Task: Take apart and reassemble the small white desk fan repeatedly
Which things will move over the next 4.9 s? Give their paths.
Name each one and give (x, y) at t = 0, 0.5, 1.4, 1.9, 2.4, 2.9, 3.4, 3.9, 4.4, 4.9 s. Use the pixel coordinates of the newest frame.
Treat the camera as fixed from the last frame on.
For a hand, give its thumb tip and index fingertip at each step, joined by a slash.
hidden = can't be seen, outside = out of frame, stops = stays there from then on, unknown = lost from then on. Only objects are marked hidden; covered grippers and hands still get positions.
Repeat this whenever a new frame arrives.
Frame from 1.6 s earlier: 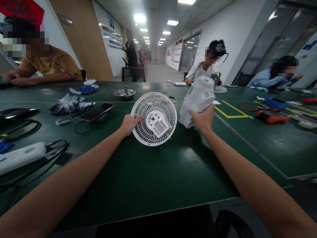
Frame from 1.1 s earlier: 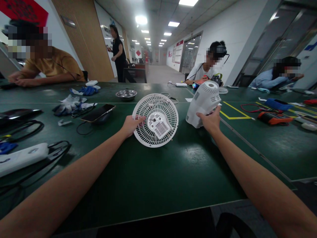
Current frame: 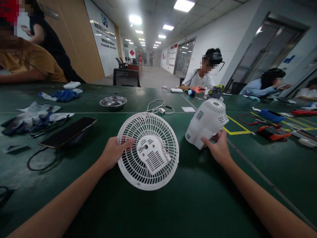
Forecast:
white round fan grille with motor: (148, 151) (148, 150) (147, 149) (147, 150) (149, 149) (148, 149) (148, 149) (150, 145) (150, 147) (159, 147)
stack of white motor covers: (207, 123) (204, 124) (223, 123) (224, 124) (224, 124) (224, 123) (218, 141) stops
white vented motor cover: hidden hidden hidden hidden hidden hidden (218, 124) (182, 132) (181, 149) (181, 149)
left hand: (135, 141)/(134, 141) (135, 140)/(134, 141) (135, 140)/(133, 141) (135, 140)/(134, 141) (135, 139)/(134, 141) (135, 140)/(134, 140) (135, 139)/(134, 141) (136, 139)/(133, 141) (134, 138)/(129, 141) (119, 128)/(131, 141)
right hand: (202, 138)/(216, 125) (206, 130)/(222, 112) (222, 128)/(241, 114) (224, 128)/(242, 115) (223, 127)/(246, 113) (222, 128)/(244, 114) (209, 138)/(231, 125) (180, 141)/(190, 130) (168, 156)/(160, 149) (177, 157)/(182, 137)

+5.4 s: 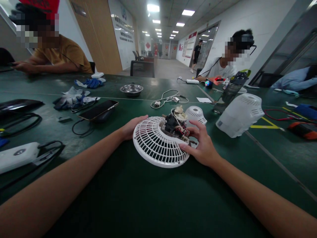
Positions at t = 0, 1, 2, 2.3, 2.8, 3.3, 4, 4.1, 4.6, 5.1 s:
white round fan grille with motor: (163, 138) (162, 140) (163, 141) (163, 141) (163, 141) (163, 141) (162, 142) (162, 142) stops
white vented motor cover: (196, 116) hidden (193, 118) (195, 116) (195, 116) (194, 115) (184, 122) (181, 124) (176, 126) (172, 127)
left hand: (149, 117)/(154, 123) (151, 121)/(155, 123) (152, 121)/(155, 124) (153, 121)/(155, 124) (152, 121)/(155, 124) (152, 121)/(155, 123) (152, 121)/(155, 123) (152, 121)/(155, 123) (153, 121)/(156, 124) (155, 123)/(157, 125)

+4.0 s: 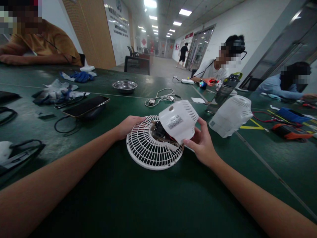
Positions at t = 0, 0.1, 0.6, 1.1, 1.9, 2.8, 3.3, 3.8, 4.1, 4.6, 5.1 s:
white round fan grille with motor: (156, 141) (155, 142) (155, 143) (155, 144) (155, 145) (155, 159) (155, 159) (155, 159) (163, 146) (170, 146) (169, 147)
white vented motor cover: (179, 122) (175, 123) (171, 125) (167, 126) (170, 126) (171, 134) (171, 132) (171, 134) (175, 131) (173, 132) (172, 133)
left hand: (146, 120)/(149, 122) (146, 119)/(149, 122) (147, 120)/(150, 123) (148, 122)/(150, 124) (150, 122)/(152, 114) (162, 151)/(174, 128) (161, 149)/(173, 126) (160, 154)/(173, 126) (161, 138)/(168, 120) (166, 152)/(172, 113) (163, 152)/(170, 117)
right hand: (184, 141)/(192, 118) (182, 143)/(191, 118) (178, 145)/(188, 119) (173, 146)/(183, 118) (176, 145)/(182, 119) (174, 152)/(181, 119) (174, 150)/(180, 119) (173, 153)/(180, 120) (181, 148)/(188, 117) (180, 151)/(183, 120) (180, 153)/(179, 121)

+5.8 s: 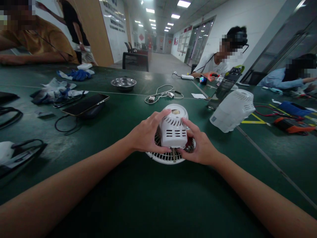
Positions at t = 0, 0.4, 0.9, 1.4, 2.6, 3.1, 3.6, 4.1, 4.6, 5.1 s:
white round fan grille with motor: (170, 143) (164, 137) (164, 135) (164, 134) (171, 124) (162, 119) (158, 118) stops
stack of white motor covers: (232, 111) (232, 111) (232, 111) (232, 111) (232, 111) (232, 111) (231, 108) (229, 106) (226, 105) (248, 95)
white vented motor cover: (174, 128) (174, 123) (175, 120) (175, 119) (184, 125) (203, 118) stops
left hand: (168, 150)/(169, 111) (148, 114)/(147, 103) (148, 114)/(149, 114) (148, 114)/(148, 114) (154, 118)/(154, 119) (149, 117)/(147, 116) (146, 116)/(145, 114) stops
right hand: (180, 150)/(179, 118) (186, 138)/(187, 117) (189, 132)/(187, 130) (191, 133)/(192, 112) (191, 124)/(177, 122) (202, 123)/(207, 110) unknown

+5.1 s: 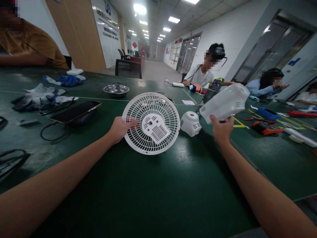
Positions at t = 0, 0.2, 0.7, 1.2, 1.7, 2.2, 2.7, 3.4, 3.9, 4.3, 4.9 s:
stack of white motor covers: (224, 104) (222, 99) (203, 107) (210, 109) (217, 111) (210, 117) stops
white vented motor cover: hidden hidden hidden hidden hidden (192, 110) (183, 121) (180, 120) stops
right hand: (210, 116)/(222, 114) (207, 115)/(218, 111) (198, 119)/(209, 115) unknown

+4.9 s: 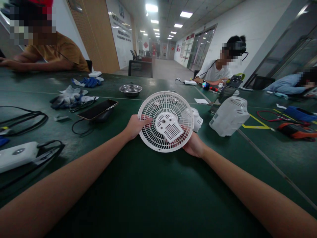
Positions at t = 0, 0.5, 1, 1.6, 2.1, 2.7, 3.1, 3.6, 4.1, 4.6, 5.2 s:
white round fan grille with motor: (166, 122) (169, 120) (171, 119) (164, 126) (160, 131) (159, 135) stops
left hand: (152, 119)/(151, 119) (150, 114)/(152, 120) (135, 105)/(154, 117) (140, 109)/(153, 110) (144, 116)/(157, 122) (142, 111)/(158, 120) (143, 113)/(157, 121) (144, 113)/(157, 121) (144, 115)/(155, 120) (144, 116)/(155, 120) (145, 116)/(157, 124)
right hand: (180, 124)/(172, 129) (184, 123)/(179, 124) (186, 128)/(191, 121) (181, 134)/(190, 123) (178, 138)/(187, 126) (175, 141)/(183, 127) (175, 142)/(183, 128) (175, 142)/(182, 127) (175, 141)/(182, 128) (176, 142)/(182, 128) (176, 144)/(178, 123)

